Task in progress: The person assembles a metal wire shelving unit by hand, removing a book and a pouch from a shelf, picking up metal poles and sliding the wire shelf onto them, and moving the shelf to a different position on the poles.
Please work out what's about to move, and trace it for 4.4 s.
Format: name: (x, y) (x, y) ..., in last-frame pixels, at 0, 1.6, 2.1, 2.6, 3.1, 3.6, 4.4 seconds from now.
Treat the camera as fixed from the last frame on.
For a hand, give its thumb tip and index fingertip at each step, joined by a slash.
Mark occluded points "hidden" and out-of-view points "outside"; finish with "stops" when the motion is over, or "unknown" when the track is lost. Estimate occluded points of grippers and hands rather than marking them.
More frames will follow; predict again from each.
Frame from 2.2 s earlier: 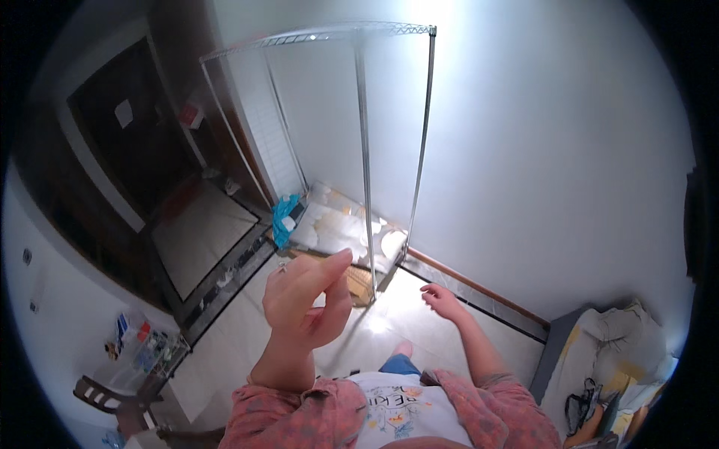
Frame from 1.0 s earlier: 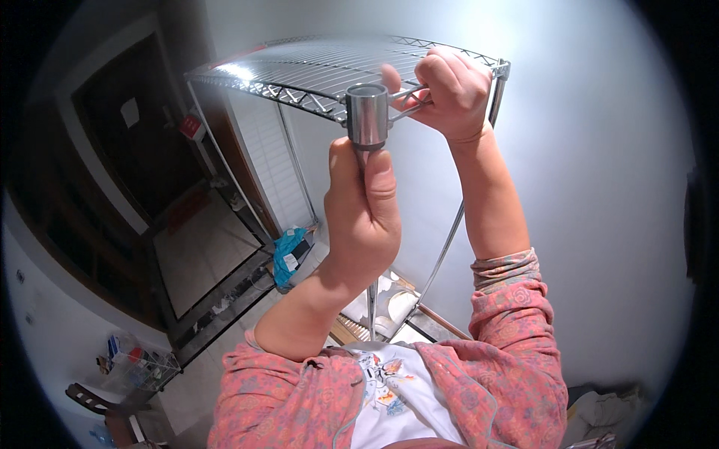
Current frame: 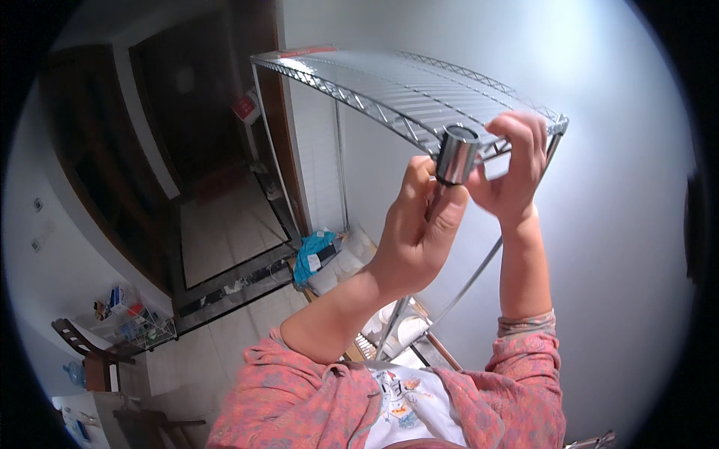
chrome wire shelf: (404, 90) (466, 72) (438, 74) (438, 74) (438, 74) (407, 84) (351, 62)
chrome pole with black tip: (404, 297) (239, 139) stops
left hand: (452, 193)/(450, 181) (335, 253)/(342, 236) (252, 197)/(255, 187) (256, 97)/(254, 93) (268, 63)/(272, 65) stops
right hand: (475, 154)/(493, 123) (586, 163)/(597, 149) unknown

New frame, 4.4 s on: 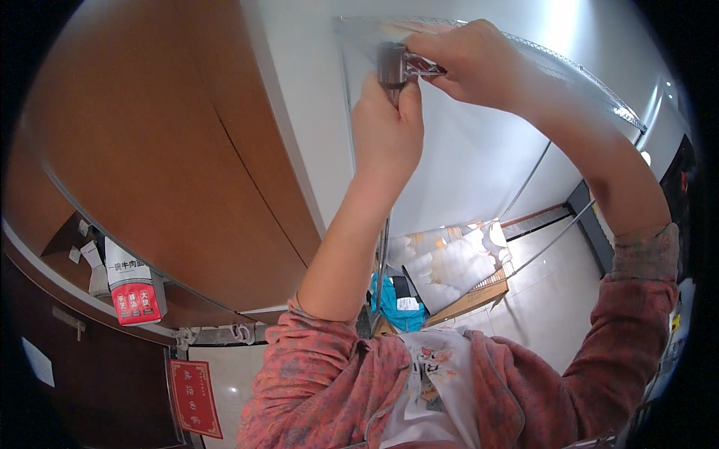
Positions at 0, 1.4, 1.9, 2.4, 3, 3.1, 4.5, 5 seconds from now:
paperback cookbook: (413, 28) (413, 28) (413, 28) (413, 28) (413, 28) (413, 28) hidden outside
clear plastic pouch with blue item: (401, 45) (401, 45) (404, 50) (392, 30) outside outside (292, 413) outside
left hand: (410, 83)/(399, 89) (388, 94)/(382, 98) (382, 95)/(379, 99) (379, 93)/(376, 99) (333, 1)/outside (315, 4)/(296, 1) (285, 426)/(284, 414) outside
right hand: (427, 70)/(425, 56) (399, 56)/(382, 31) (432, 67)/(416, 35) (417, 36)/(384, 8) outside outside unknown

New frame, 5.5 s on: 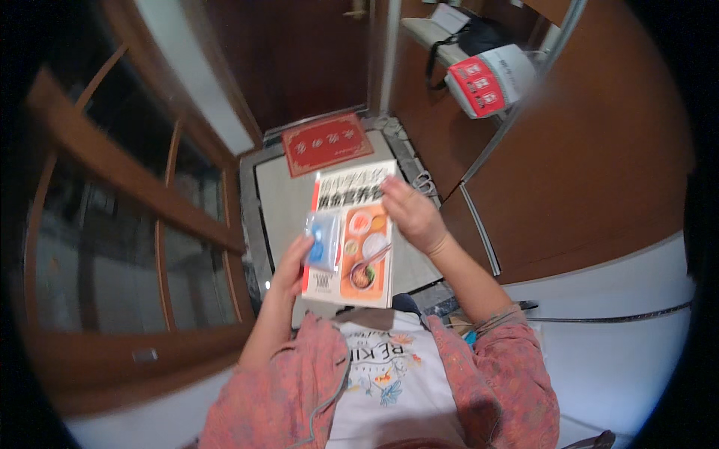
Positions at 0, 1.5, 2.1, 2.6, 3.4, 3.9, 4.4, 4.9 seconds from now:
paperback cookbook: (352, 233) (342, 156) (352, 140) (362, 172) stops
clear plastic pouch with blue item: (321, 241) (328, 153) (346, 140) hidden hidden hidden hidden hidden
left hand: (312, 237)/(323, 234) (325, 156)/(325, 146) (335, 133)/(342, 136) (354, 330)/(358, 324) outside outside outside outside
right hand: (395, 208)/(389, 198) (362, 407)/(364, 407) (334, 399)/(334, 400) (344, 433)/(338, 431) outside outside outside outside

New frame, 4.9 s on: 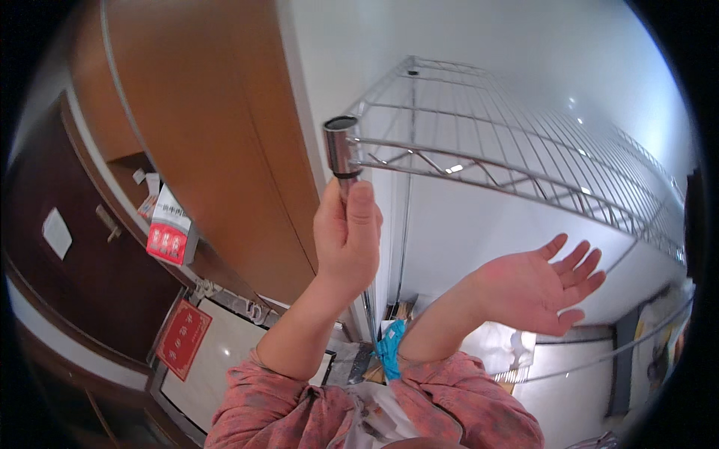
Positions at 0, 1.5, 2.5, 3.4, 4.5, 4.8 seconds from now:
chrome wire shelf: (522, 140) (517, 148) (503, 148) (540, 100) stops
chrome pole with black tip: (607, 357) (607, 357) (607, 357) (607, 357) (607, 357) (662, 328)
left hand: (352, 183)/(368, 209) (325, 180)/(342, 205) (297, 172)/(323, 201) (237, 211)/(243, 193) unknown
right hand: (580, 321)/(601, 269) (611, 262)/(624, 228) unknown

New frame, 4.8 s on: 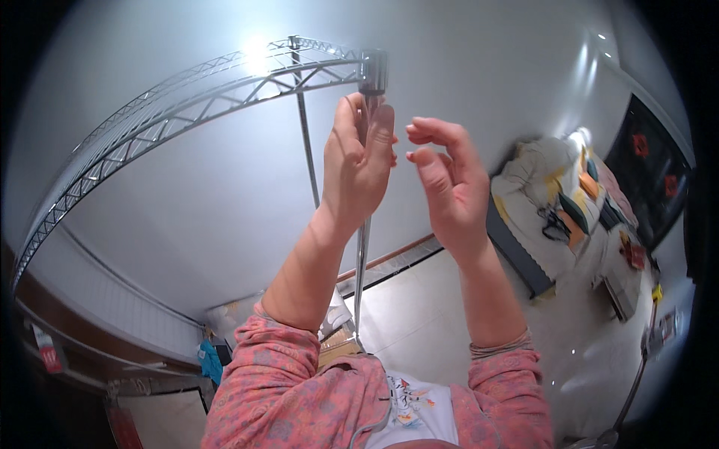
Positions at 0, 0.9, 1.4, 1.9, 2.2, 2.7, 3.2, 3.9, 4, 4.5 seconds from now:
chrome wire shelf: (174, 107) (216, 80) (217, 87) (196, 84) (193, 98) (197, 90) (200, 85) stops
chrome pole with black tip: (363, 241) (335, 292) (319, 296) (365, 263) (383, 236) (359, 198) (382, 225) (362, 338) (360, 347) (362, 340)
chrome pole with black tip: (311, 174) (311, 174) (311, 174) (311, 174) (311, 174) (311, 174) (311, 174) (327, 188) (324, 187) (323, 195)
left hand: (384, 109)/(383, 108) (388, 135)/(326, 165) (405, 115)/(349, 152) (423, 123)/(372, 147) (420, 112)/(372, 142) (428, 133)/(397, 144) (463, 145)/(407, 175) (372, 302)/(375, 307) (360, 311)/(374, 315) (359, 312)/(377, 314)
right hand: (421, 156)/(422, 124) (426, 66)/(366, 58) (414, 54)/(378, 68) outside/(358, 31) (372, 9)/(353, 20) (411, 27)/(369, 48) (350, 83)/(348, 77) (302, 160)/(305, 165) (300, 167)/(307, 177) (296, 172)/(306, 183)

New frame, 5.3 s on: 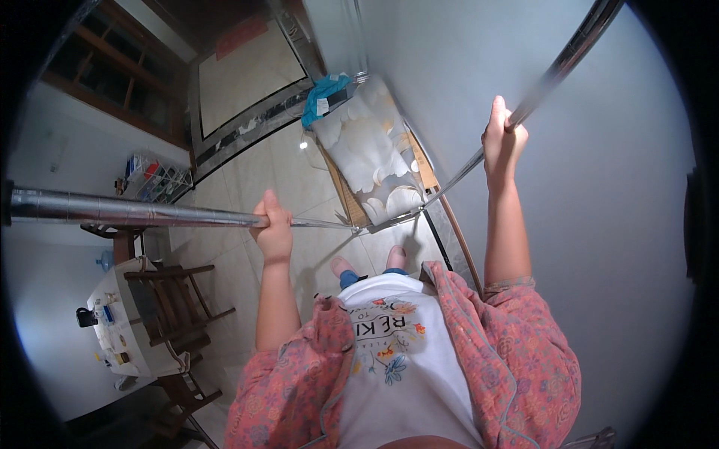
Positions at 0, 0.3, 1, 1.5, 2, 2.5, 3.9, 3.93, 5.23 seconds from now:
chrome wire shelf: hidden hidden hidden hidden hidden hidden outside outside (266, 5)
chrome pole with black tip: (242, 220) (245, 229) (270, 219) stops
chrome pole with black tip: (500, 135) (501, 135) (500, 98) (612, 62) (612, 98) (585, 122) (605, 88) (603, 88) (560, 81)
left hand: (267, 191)/(278, 216) (266, 200)/(275, 221) (96, 291)/(42, 302) unknown
right hand: (497, 100)/(498, 132) (494, 107)/(495, 137) (483, 86)/(492, 97) unknown

